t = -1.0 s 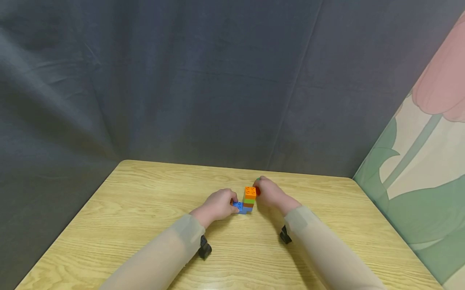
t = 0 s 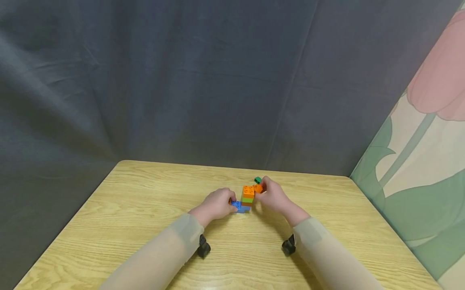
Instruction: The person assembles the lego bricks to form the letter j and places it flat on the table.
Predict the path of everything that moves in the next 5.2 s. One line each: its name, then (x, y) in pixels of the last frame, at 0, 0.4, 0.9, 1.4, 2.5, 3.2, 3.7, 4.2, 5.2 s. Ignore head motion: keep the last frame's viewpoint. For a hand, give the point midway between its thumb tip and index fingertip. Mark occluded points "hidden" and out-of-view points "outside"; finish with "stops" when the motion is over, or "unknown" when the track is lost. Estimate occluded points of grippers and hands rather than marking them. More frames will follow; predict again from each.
orange lego brick: (258, 188) (258, 181) (249, 181) (249, 184) stops
right hand: (263, 192) (264, 183) (255, 183) (255, 186) (256, 191) (252, 186) stops

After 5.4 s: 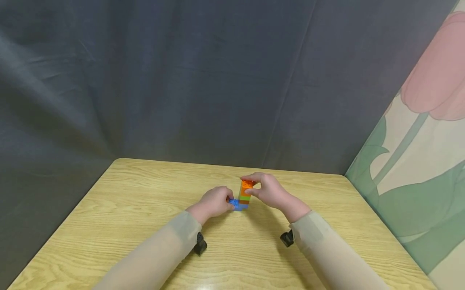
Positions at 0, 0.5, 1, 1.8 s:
right hand: (248, 186) (248, 186) (248, 186) (263, 180)

